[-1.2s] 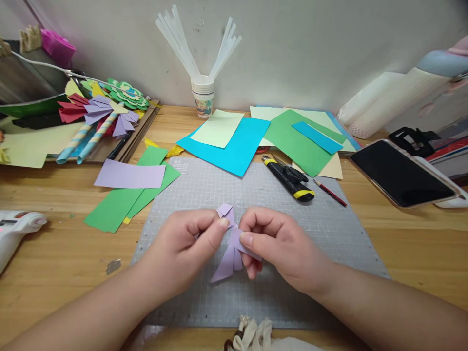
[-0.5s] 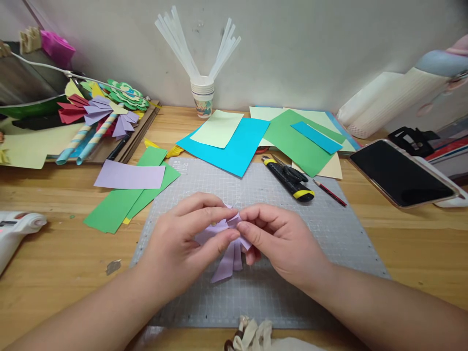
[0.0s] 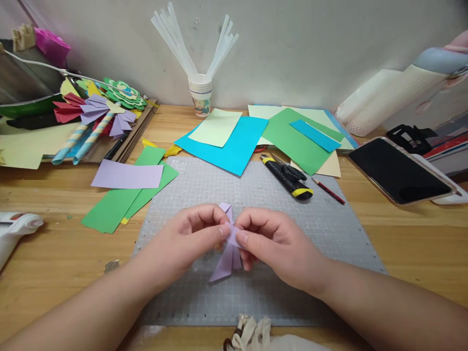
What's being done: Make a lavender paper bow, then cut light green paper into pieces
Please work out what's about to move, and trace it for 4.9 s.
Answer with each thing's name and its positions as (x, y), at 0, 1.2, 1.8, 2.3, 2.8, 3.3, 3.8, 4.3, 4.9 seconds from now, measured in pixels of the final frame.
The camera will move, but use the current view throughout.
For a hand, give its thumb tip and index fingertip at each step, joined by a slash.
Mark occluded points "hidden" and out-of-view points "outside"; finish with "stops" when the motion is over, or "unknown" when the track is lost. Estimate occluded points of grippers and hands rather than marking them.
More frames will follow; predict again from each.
white hot glue gun: (11, 232) (11, 232) (11, 232) (11, 232) (11, 232) (11, 232) (33, 244) (55, 256) (184, 246)
lavender paper offcut: (234, 236) (234, 240) (233, 222) (231, 222) (230, 220) (146, 176) (137, 176) stops
tiny lavender paper strip: hidden hidden (245, 222) (241, 221) (243, 219) (258, 192) (246, 189) (246, 191) (247, 193)
left hand: (233, 227)/(226, 240) (236, 227)/(221, 250) (227, 216)/(215, 242) (234, 226)/(236, 240) (225, 222)/(227, 229) (138, 169)/(135, 177) unknown
right hand: (231, 237)/(238, 247) (233, 235)/(244, 250) (241, 216)/(252, 236) (237, 217)/(242, 230) (247, 217)/(249, 225) (261, 186)/(262, 194) (248, 188)/(248, 193) stops

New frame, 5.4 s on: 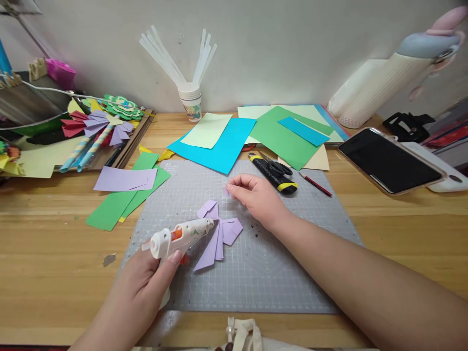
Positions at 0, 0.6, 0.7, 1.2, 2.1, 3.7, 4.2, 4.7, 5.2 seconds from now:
white hot glue gun: (178, 242) (174, 240) (174, 240) (172, 240) (169, 241) hidden hidden (43, 229) (43, 229)
tiny lavender paper strip: (227, 190) (227, 190) (227, 190) (227, 191) (227, 189) (226, 191) (224, 197) (225, 204) (219, 218)
left hand: (181, 249)/(186, 263) (179, 249)/(177, 273) (180, 249)/(176, 275) (181, 250)/(176, 276) (179, 251)/(186, 254) unknown
right hand: (228, 187)/(229, 192) (228, 187)/(229, 192) (228, 187)/(229, 192) (228, 188)/(230, 193) (228, 187)/(230, 192) (227, 188)/(230, 192) (223, 195)/(225, 197) (223, 201)/(225, 204) (216, 216)/(226, 220)

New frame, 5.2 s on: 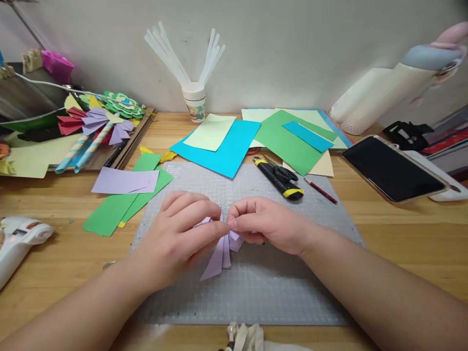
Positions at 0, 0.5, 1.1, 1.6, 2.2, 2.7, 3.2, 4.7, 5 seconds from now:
tiny lavender paper strip: (230, 227) (232, 203) (231, 204) (223, 222) (219, 226) (218, 226) (219, 225) stops
left hand: (215, 227)/(224, 230) (218, 218)/(216, 226) (215, 220)/(219, 228) (215, 240)/(216, 241) (220, 252)/(221, 252) (219, 253)/(219, 253) (206, 234)/(203, 246) (205, 231)/(202, 244) (204, 230)/(202, 245)
right hand: (227, 225)/(236, 229) (231, 199)/(233, 206) (230, 200)/(232, 207) (248, 222)/(238, 232) (240, 238)/(236, 245) (236, 241)/(225, 239) (231, 230)/(222, 227) (231, 242)/(221, 229) (231, 242)/(220, 229)

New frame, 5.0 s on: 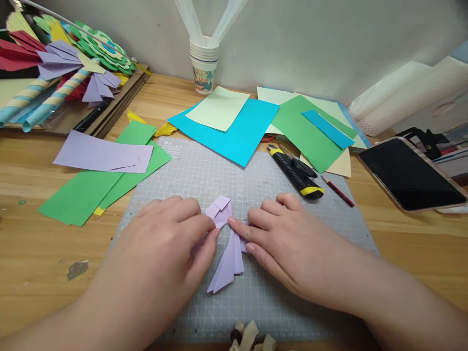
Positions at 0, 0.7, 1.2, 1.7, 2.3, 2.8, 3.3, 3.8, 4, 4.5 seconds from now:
lavender paper bow: (229, 234) (229, 234) (228, 230) (204, 211) (235, 214) (228, 254) (227, 225) (219, 223) (222, 219) (225, 231)
left hand: (213, 230)/(208, 246) (212, 226)/(212, 215) (215, 220)/(213, 188) (184, 215)/(200, 214) (242, 272)/(240, 229) (237, 234)/(218, 245) (227, 223)/(227, 229) (218, 211)/(218, 232) (218, 208)/(216, 229) (225, 216)/(230, 234)
right hand: (244, 244)/(228, 226) (250, 227)/(253, 219) (253, 234)/(241, 221) (262, 223)/(260, 253) (239, 217)/(239, 229) (236, 267)/(234, 260) (246, 225)/(243, 194) (244, 236)/(225, 223) (246, 237)/(238, 235) (246, 239)/(229, 255)

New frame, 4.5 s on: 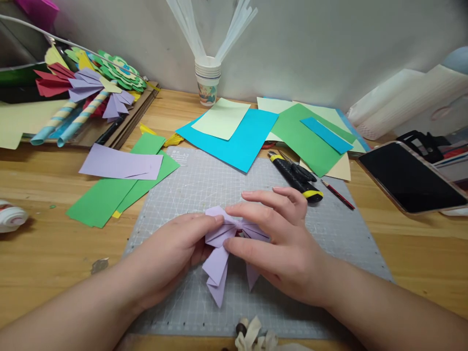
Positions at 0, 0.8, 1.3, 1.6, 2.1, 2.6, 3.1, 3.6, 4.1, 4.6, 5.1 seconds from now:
lavender paper bow: (230, 232) (227, 220) (224, 207) (211, 192) (198, 179) (182, 175) (164, 169) (173, 172) (165, 168) (134, 151) (134, 157)
left hand: (229, 217)/(234, 233) (222, 211)/(223, 235) (216, 202)/(220, 231) (203, 191)/(215, 200) (183, 182)/(198, 176) unknown
right hand: (248, 237)/(233, 252) (248, 236)/(248, 247) (269, 208)/(278, 212) (262, 232)/(274, 234) (257, 207)/(252, 208) (272, 177)/(260, 176) (238, 223)/(237, 226) (242, 208)/(245, 217) (389, 319)/(388, 325) (189, 293)/(196, 225) (269, 262)/(292, 226)

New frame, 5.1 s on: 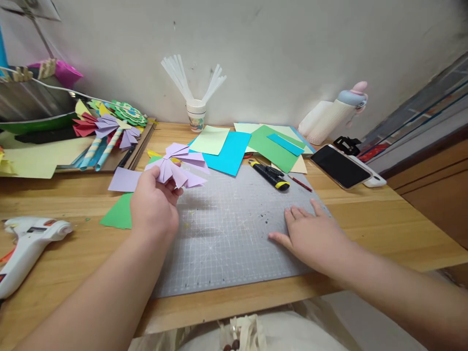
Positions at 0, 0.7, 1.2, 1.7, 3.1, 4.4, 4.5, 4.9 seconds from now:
lavender paper bow: (173, 165) (184, 166) (204, 177) (215, 184) (235, 205) stops
left hand: (161, 169)/(166, 164) (170, 170)/(174, 165) (191, 177)/(202, 173) (203, 181)/(212, 182) (237, 203)/(233, 207) stops
right hand: (263, 234)/(274, 208) (311, 223)/(314, 207) (243, 235)/(240, 206) (359, 214)/(364, 202) (244, 208)/(242, 214) stops

